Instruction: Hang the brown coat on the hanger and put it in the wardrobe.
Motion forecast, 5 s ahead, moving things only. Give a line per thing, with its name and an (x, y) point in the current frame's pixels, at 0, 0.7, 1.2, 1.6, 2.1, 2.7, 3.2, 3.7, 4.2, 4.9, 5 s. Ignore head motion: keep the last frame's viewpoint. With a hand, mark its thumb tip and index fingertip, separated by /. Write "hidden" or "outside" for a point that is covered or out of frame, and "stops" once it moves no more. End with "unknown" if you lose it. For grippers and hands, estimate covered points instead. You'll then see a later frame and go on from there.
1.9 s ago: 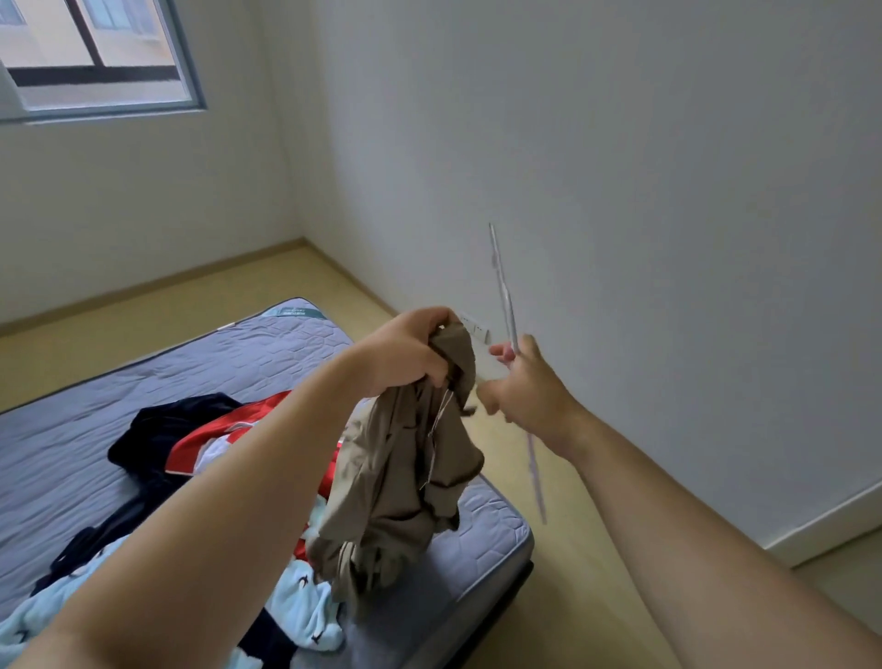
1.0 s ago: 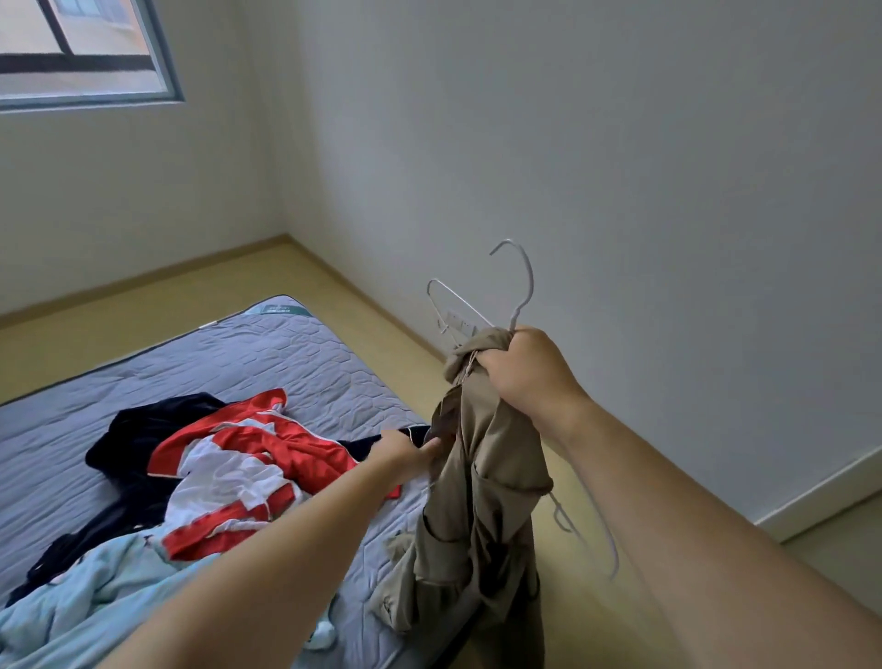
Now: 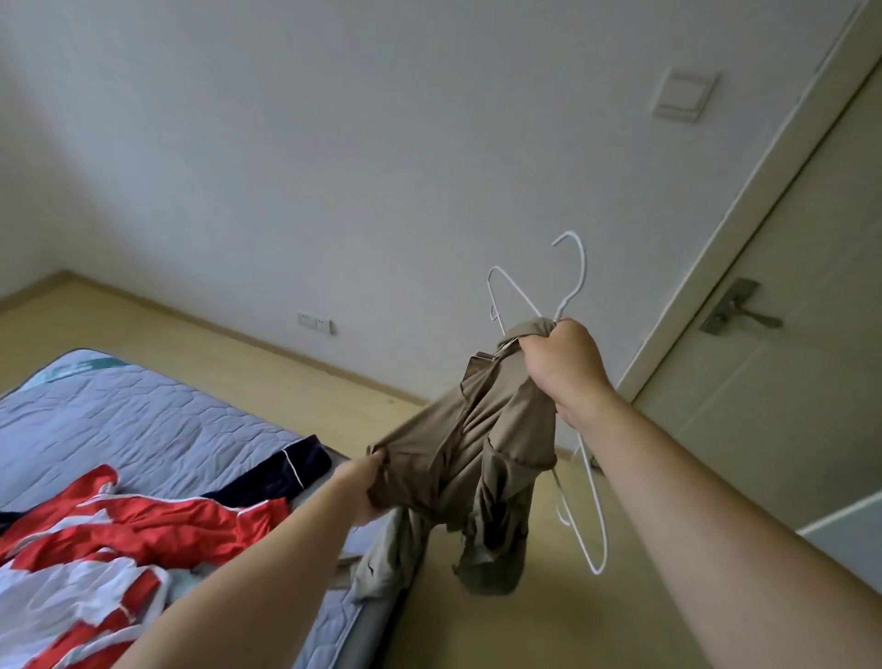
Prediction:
brown coat: (469, 455) (600, 473) (699, 471) (771, 470) (750, 482) (736, 428) (658, 406) (653, 339) (712, 355) (736, 369) (745, 364)
white wire hanger: (554, 407) (742, 407) (878, 435) outside outside (875, 475) (809, 407) (777, 380) (736, 367) (767, 333) (772, 326)
left hand: (389, 451)/(389, 474) (478, 388)/(477, 393) (607, 317)/(612, 336) (729, 319)/(747, 300) (674, 331)/(663, 341) (774, 286)/(773, 286) (667, 277)/(666, 279) (698, 242)/(690, 240) (791, 287)/(801, 273) (740, 308)/(752, 226) (761, 300)/(795, 249)
right hand: (530, 332)/(529, 338) (723, 321)/(723, 331) (848, 357)/(847, 361) (875, 413)/(878, 407) (871, 409)/outside (853, 384)/(851, 405) (864, 361)/(839, 382) (797, 344)/(804, 367) (748, 296)/(739, 292) (772, 290)/(768, 297) (782, 287)/(775, 292)

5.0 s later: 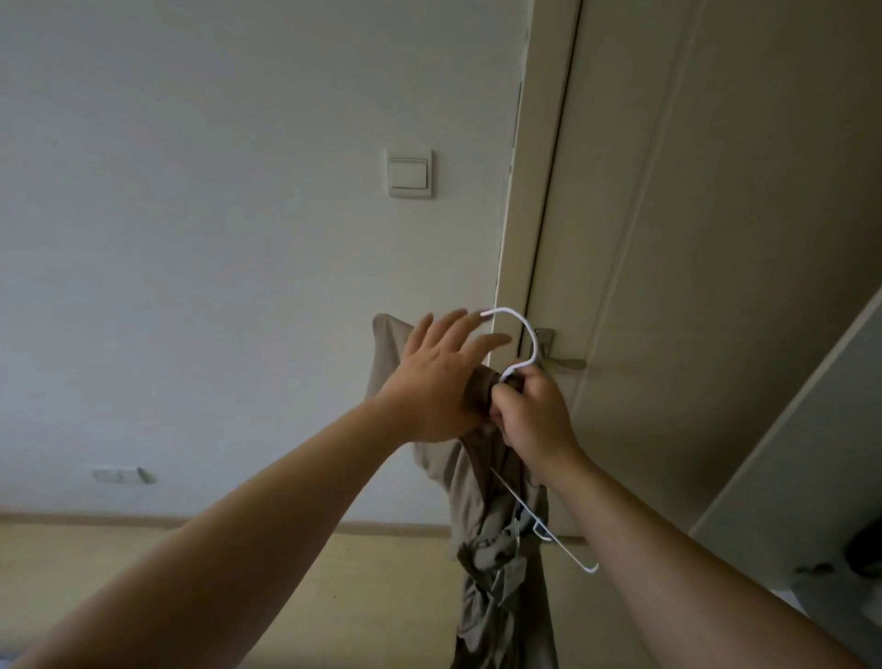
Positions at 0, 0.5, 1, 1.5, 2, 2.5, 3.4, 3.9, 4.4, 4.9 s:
brown coat: (482, 497) (448, 472) (413, 493) (449, 515) (447, 513) (442, 476) (475, 483) (501, 485) (522, 495) (530, 499)
white wire hanger: (496, 441) (505, 444) (456, 439) (444, 466) (463, 452) (446, 421) (472, 415) (498, 412) (528, 415) (550, 425)
left hand: (486, 406)/(503, 340) (523, 386)/(487, 386) (480, 369)/(432, 373) (456, 414)/(467, 375) (470, 391)/(450, 402) (461, 369)/(434, 378) (465, 359)/(453, 372) (492, 366)/(486, 373) (530, 364)/(524, 368) (554, 367)/(552, 374)
right hand: (495, 392)/(491, 399) (539, 455)/(522, 444) (487, 493)/(480, 496) (493, 382)/(485, 385) (512, 445)/(506, 434) (565, 421)/(574, 408) (582, 414)/(627, 372) (593, 405)/(591, 450) (608, 465)/(597, 460) (604, 482)/(591, 417)

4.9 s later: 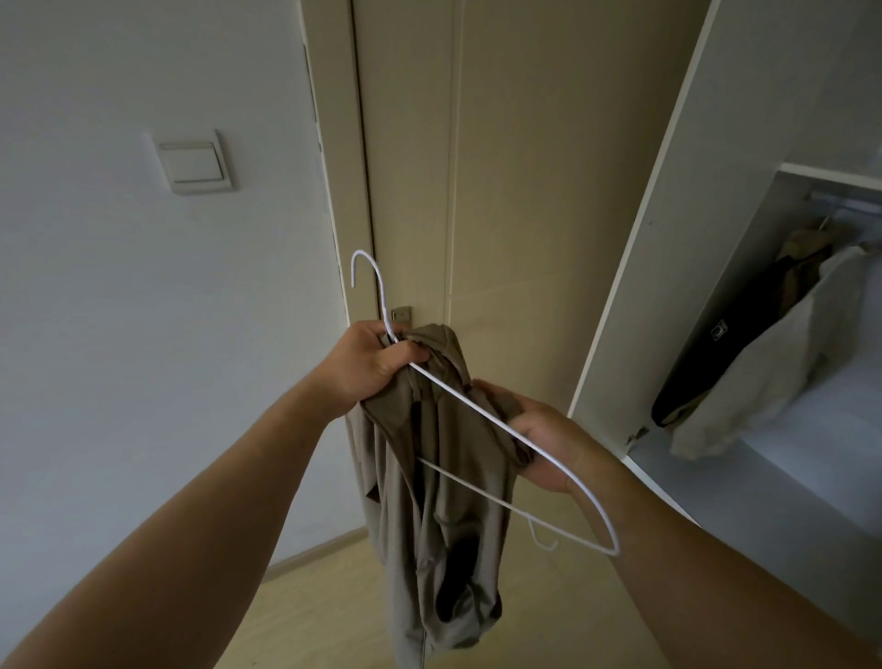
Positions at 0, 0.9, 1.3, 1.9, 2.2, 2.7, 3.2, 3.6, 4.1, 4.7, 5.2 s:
brown coat: (434, 490) (476, 506) (466, 504) (465, 493) (464, 490) (419, 495) (406, 468) (418, 484) (444, 489) (447, 435) (550, 429)
white wire hanger: (434, 411) (451, 413) (476, 427) (423, 387) (412, 385) (408, 390) (438, 399) (391, 407) (380, 392) (415, 364) (544, 348)
left hand: (423, 352)/(423, 360) (428, 353)/(432, 361) (459, 360)/(456, 371) (393, 339)/(410, 347) (394, 339)/(415, 349) (397, 339)/(399, 348) (431, 328)/(421, 339) (377, 336)/(378, 348) (377, 336)/(374, 343) (424, 320)/(407, 332) (565, 304)/(536, 317)
right hand: (494, 445)/(468, 387) (492, 359)/(503, 430) (483, 431)/(499, 448) (528, 388)/(538, 393) (518, 406)/(499, 411) (594, 408)/(581, 411) (478, 481)/(491, 409) (510, 398)/(503, 406) (545, 372)/(558, 376) (579, 315)/(584, 319) (613, 362)/(608, 342)

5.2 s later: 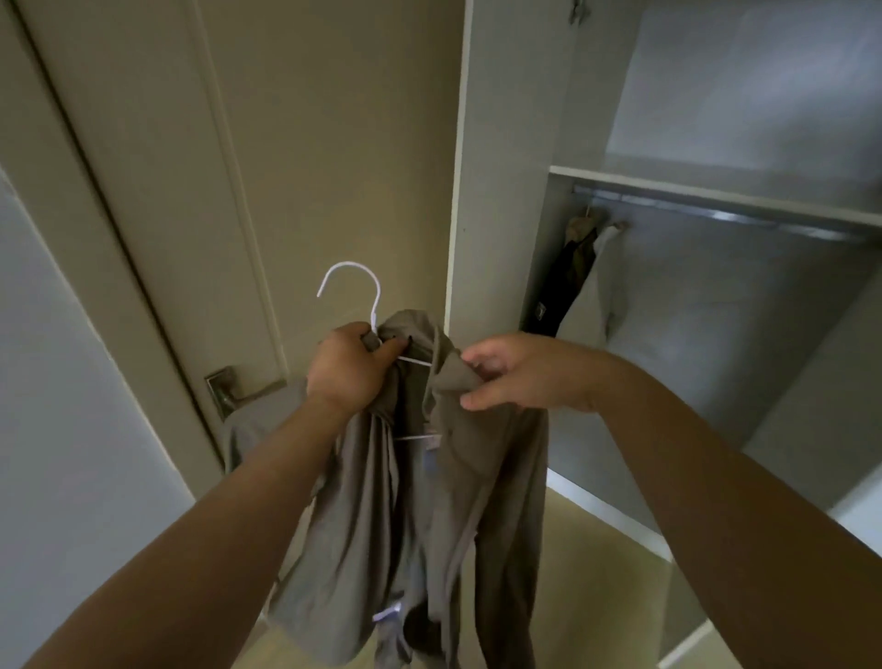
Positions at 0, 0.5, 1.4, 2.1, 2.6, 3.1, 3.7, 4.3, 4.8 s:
brown coat: (413, 490) (578, 398) (666, 331) (633, 303) (651, 301) (640, 302) (657, 293) (690, 291) (694, 312)
white wire hanger: (389, 393) (536, 349) (653, 319) (645, 297) (648, 296) (654, 290) (680, 280) (716, 275) (717, 289)
left hand: (399, 339)/(371, 361) (557, 299)/(544, 308) (661, 283)/(670, 278) (665, 267)/(658, 272) (670, 267)/(665, 275) (673, 266)/(670, 270) (693, 255)/(686, 260) (729, 240)/(720, 248) (730, 257)/(729, 262)
right hand: (458, 400)/(448, 378) (604, 321)/(620, 343) (676, 295)/(675, 303) (645, 276)/(645, 282) (672, 269)/(684, 273) (689, 273)/(691, 286) (698, 266)/(685, 290) (711, 285)/(709, 290) (734, 296)/(736, 302)

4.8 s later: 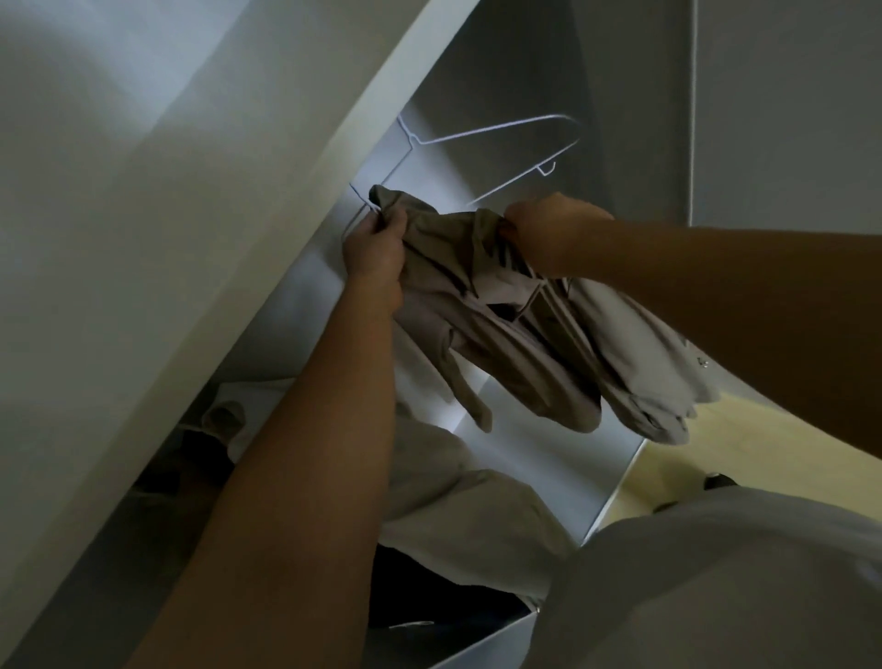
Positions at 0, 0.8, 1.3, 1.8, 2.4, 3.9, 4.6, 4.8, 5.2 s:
brown coat: (524, 317) (457, 300) (444, 296) (462, 303) (508, 333) (516, 353) stops
left hand: (405, 212)/(404, 217) (415, 307)/(406, 310) (442, 332)/(413, 331) (518, 406)/(520, 409) (526, 387)/(528, 389) (543, 394)/(538, 401) (553, 398)/(554, 404) stops
right hand: (519, 236)/(522, 236) (510, 303)/(521, 252) (551, 342)/(557, 344) (591, 419)/(598, 416) (583, 394)/(582, 399) (563, 416)/(560, 408) (563, 412)/(565, 404) (561, 412)/(562, 412) (561, 411)/(563, 417)

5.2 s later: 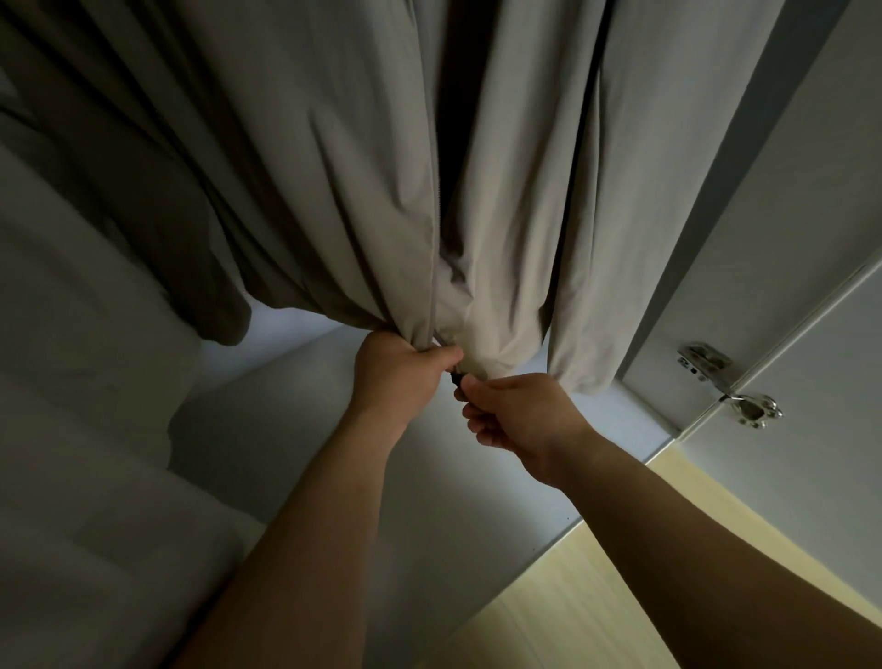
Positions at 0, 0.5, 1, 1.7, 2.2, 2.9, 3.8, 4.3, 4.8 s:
brown coat: (427, 172) (419, 155) (413, 144) (413, 145) (405, 145) (412, 129) (416, 143) (407, 153) (409, 155)
left hand: (456, 347)/(443, 361) (420, 329)/(432, 325) (439, 336)/(436, 349) (444, 319)/(437, 321) (435, 313)/(429, 318) (432, 309)/(424, 310) (441, 343)/(437, 346) (433, 349)/(439, 348) (429, 350)/(434, 357)
right hand: (463, 379)/(459, 399) (484, 353)/(465, 370) (459, 402)/(467, 419) (465, 341)/(457, 349) (451, 348)/(445, 359) (453, 343)/(447, 351) (454, 353)/(447, 360) (438, 371)/(444, 381) (449, 370)/(440, 348)

